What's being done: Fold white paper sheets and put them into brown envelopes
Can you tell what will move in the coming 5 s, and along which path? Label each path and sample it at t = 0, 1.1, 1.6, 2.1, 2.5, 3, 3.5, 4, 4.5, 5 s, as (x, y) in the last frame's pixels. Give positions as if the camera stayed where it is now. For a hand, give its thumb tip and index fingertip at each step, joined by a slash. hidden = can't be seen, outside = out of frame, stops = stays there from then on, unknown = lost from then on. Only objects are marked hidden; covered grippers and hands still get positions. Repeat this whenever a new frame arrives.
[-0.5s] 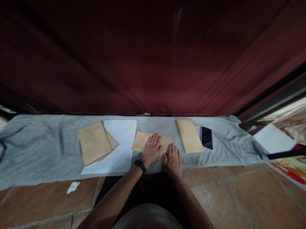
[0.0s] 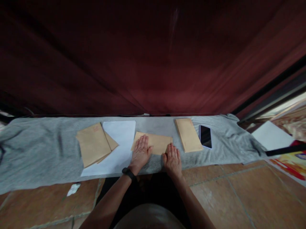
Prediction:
brown envelope: (153, 144) (153, 144) (156, 142) stops
left hand: (151, 147)/(148, 138) (151, 148)/(148, 139) (146, 147)/(144, 136) (144, 147)/(145, 139) (150, 144)/(153, 138) (162, 131)/(164, 125) (163, 137)/(167, 132) (161, 148)/(166, 141) (157, 162)/(164, 153) (155, 171)/(162, 160)
right hand: (165, 155)/(169, 145) (168, 142)/(167, 137) unknown

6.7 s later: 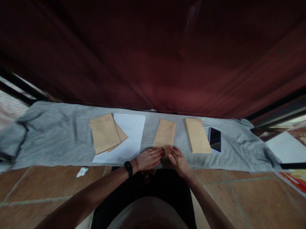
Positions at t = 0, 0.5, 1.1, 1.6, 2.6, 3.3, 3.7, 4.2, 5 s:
left hand: (160, 162)/(165, 156) (159, 162)/(165, 156) (159, 161)/(165, 156) (158, 160)/(159, 160) (157, 160)/(163, 156) (164, 146)/(168, 140) (165, 136)/(168, 130) (160, 150)/(165, 143) (157, 151)/(162, 148)
right hand: (169, 156)/(165, 147) (163, 129)/(162, 123) (158, 140)/(157, 131) (158, 152)/(154, 145) (167, 151)/(167, 141) (165, 163)/(162, 152) (165, 162)/(162, 152) (166, 160)/(162, 152) (167, 153)/(165, 150)

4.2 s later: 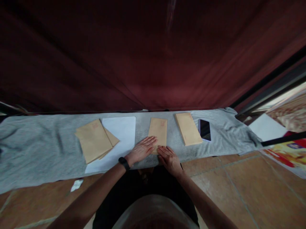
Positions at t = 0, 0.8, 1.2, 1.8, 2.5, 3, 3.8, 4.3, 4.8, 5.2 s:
brown envelope: (157, 135) (157, 134) (157, 135) (157, 134) (157, 134) (157, 135) (157, 134) (157, 133) (166, 125) (158, 132)
left hand: (154, 149)/(158, 141) (151, 150)/(155, 147) (149, 154)/(155, 150) (147, 155)/(153, 152) (159, 161)/(161, 151) (153, 161)/(153, 151) (150, 151)/(150, 143) (152, 146)/(152, 139) (162, 145)/(160, 140) (156, 147)/(155, 143)
right hand: (160, 157)/(156, 150) (161, 151)/(159, 148) (153, 161)/(152, 151) (161, 160)/(159, 152) (164, 160)/(162, 152) (163, 160)/(161, 151) (160, 159)/(158, 150) (159, 154)/(158, 146) (172, 141)/(171, 144) (163, 148)/(160, 150)

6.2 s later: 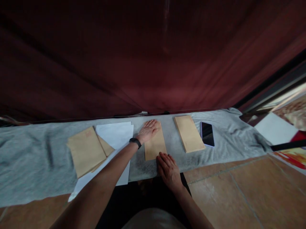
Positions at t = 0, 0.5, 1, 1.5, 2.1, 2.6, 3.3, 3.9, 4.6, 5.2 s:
left hand: (157, 130)/(157, 123) (160, 134)/(162, 126) (161, 145)/(164, 137) (161, 160)/(165, 151) (160, 176)/(162, 163) (159, 172)/(161, 160) (159, 172)/(161, 160) (158, 172)/(159, 161) (158, 172)/(160, 161) (157, 171)/(159, 163)
right hand: (161, 167)/(157, 157) (161, 167)/(156, 157) (161, 167)/(157, 158) (162, 169)/(158, 160) (162, 163)/(158, 156) (159, 139)/(157, 132) (160, 144)/(158, 134) (162, 158)/(156, 153) (146, 138)/(144, 131) (150, 155)/(145, 150)

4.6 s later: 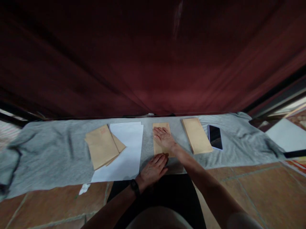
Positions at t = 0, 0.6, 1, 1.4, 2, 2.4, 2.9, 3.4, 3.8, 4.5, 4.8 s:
left hand: (167, 170)/(168, 159) (166, 169)/(167, 162) (163, 167)/(168, 163) (164, 153)/(167, 148) (169, 133)/(169, 126) (169, 137)/(170, 130) (169, 147)/(172, 139) (169, 160)/(173, 151) (170, 174)/(171, 156) (166, 176)/(166, 158) (163, 175)/(163, 159)
right hand: (155, 137)/(153, 131) (160, 153)/(154, 148) (168, 165)/(162, 156) (170, 169)/(164, 159) (170, 167)/(165, 159) (170, 167)/(165, 160) (170, 167)/(165, 160) (171, 169)/(166, 162) (172, 168)/(166, 162) (168, 169)/(165, 158) (171, 167)/(168, 157)

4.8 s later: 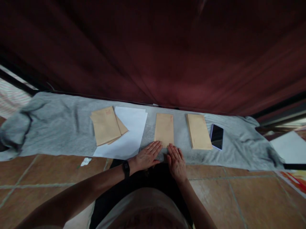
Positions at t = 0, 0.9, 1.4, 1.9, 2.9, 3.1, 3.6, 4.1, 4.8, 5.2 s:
left hand: (160, 162)/(162, 147) (158, 157)/(159, 147) (170, 129)/(171, 122) (172, 128)/(173, 121) (170, 155)/(172, 143) (169, 161)/(171, 146) (165, 164)/(166, 148) (161, 163)/(162, 147) (160, 163)/(161, 147) (162, 162)/(161, 147)

